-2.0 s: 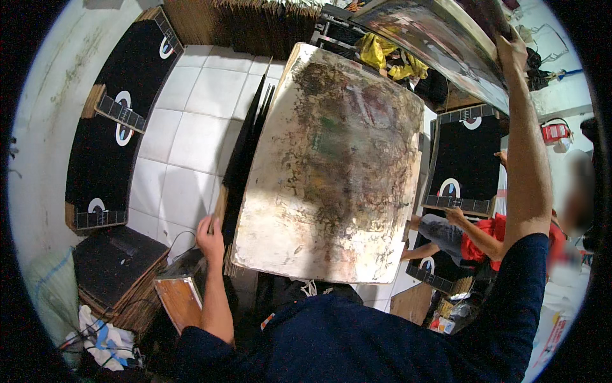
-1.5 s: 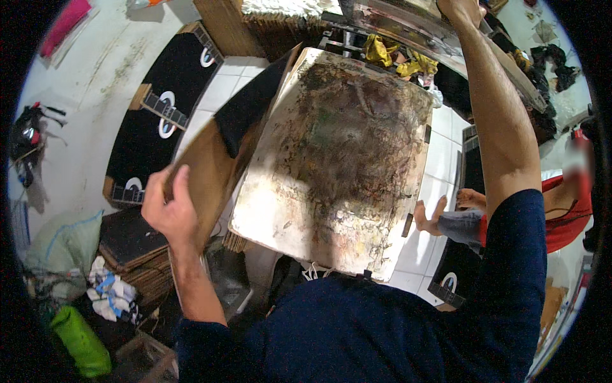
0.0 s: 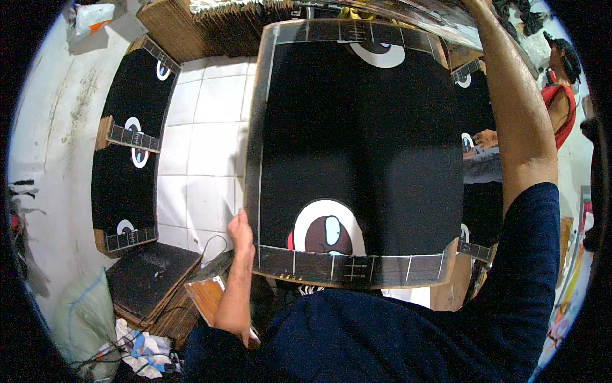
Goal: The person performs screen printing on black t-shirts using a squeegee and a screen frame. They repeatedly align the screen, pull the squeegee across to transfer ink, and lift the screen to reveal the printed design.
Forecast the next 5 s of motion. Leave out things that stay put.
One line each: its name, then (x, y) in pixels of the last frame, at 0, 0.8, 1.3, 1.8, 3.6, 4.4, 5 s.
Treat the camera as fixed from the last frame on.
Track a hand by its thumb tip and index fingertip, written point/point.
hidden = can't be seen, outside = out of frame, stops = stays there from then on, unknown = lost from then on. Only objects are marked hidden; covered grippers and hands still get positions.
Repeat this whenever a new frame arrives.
wooden screen printing frame: (435, 19) (434, 22) (444, 32) (445, 30) (427, 1) (408, 92) (388, 102)
ink-stained squeegee: hidden hidden hidden hidden hidden (394, 123) (373, 149)
board with black printed t-shirt: (356, 153) (337, 160) (334, 160) (336, 157) (331, 161) (344, 174) (344, 174)
left hand: (240, 209)/(249, 218) (260, 225)/(241, 218) (258, 224)/(233, 209) (259, 224)/(234, 213) (372, 79)/(357, 54) (317, 115)/(328, 117) (337, 143)/(327, 139)
right hand: outside outside outside outside outside (398, 125)/(396, 116) (390, 177)/(397, 162)

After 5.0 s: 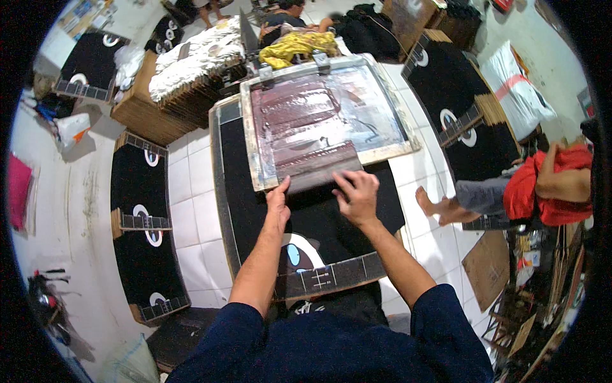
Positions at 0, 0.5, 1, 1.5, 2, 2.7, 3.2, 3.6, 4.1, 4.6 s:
wooden screen printing frame: (323, 120) (314, 134) (264, 140) (278, 150) (319, 133) (321, 124) (318, 122) stops
ink-stained squeegee: (320, 170) (286, 194) (240, 205) (251, 213) (297, 194) (313, 182) stops
small spray bottle with purple top: hidden hidden hidden hidden (437, 142) (399, 104) (378, 100) (374, 98) (383, 93) (378, 96)
left hand: (289, 178)/(284, 177) (261, 189)/(260, 190) (236, 198)/(236, 198) (239, 201)/(242, 202) (268, 191)/(268, 193) (282, 184)/(278, 188) stops
right hand: (342, 191)/(340, 175) (397, 220)/(398, 218) (351, 213)/(349, 209) (348, 214)/(345, 206) (432, 142)/(429, 136) (387, 103)/(388, 105) (366, 99)/(368, 100) (361, 99)/(364, 100) (371, 94)/(374, 94) (366, 96)/(369, 96)

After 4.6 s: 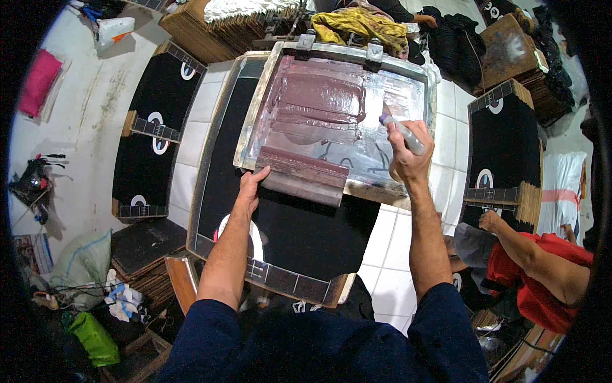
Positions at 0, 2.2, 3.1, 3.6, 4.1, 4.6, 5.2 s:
wooden screen printing frame: (337, 117) (338, 131) (343, 89) (392, 7) hidden hidden (335, 93)
ink-stained squeegee: (301, 178) (294, 180) (287, 66) hidden hidden hidden (291, 105)
board with black printed t-shirt: (293, 191) (293, 191) (293, 191) (293, 191) (304, 163) (307, 170) (287, 163)
left hand: (267, 167)/(265, 166) (263, 166)/(265, 164) (191, 116)/(239, 106) (311, 104)/(296, 85) (342, 93)/(329, 65) (325, 64)/(317, 60) (199, 139)/(232, 123)
right hand: (388, 127)/(394, 128) (324, 220)/(328, 200) (319, 92)/(310, 70) outside unknown

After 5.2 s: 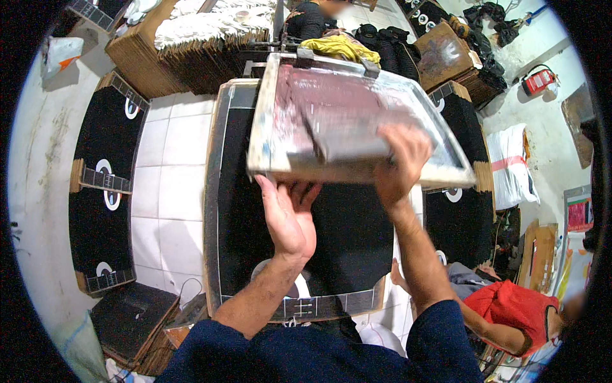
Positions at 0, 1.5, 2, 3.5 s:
wooden screen printing frame: (349, 120) (336, 146) stops
ink-stained squeegee: (363, 136) (330, 120) (325, 93) (345, 126)
left hand: (254, 180)/(280, 158) (287, 220)/(256, 192) (286, 220)/(255, 192) (276, 222)/(250, 194)
right hand: (387, 142)/(383, 127) (332, 119)/(330, 110) (327, 98)/(319, 86) (345, 124)/(345, 119)

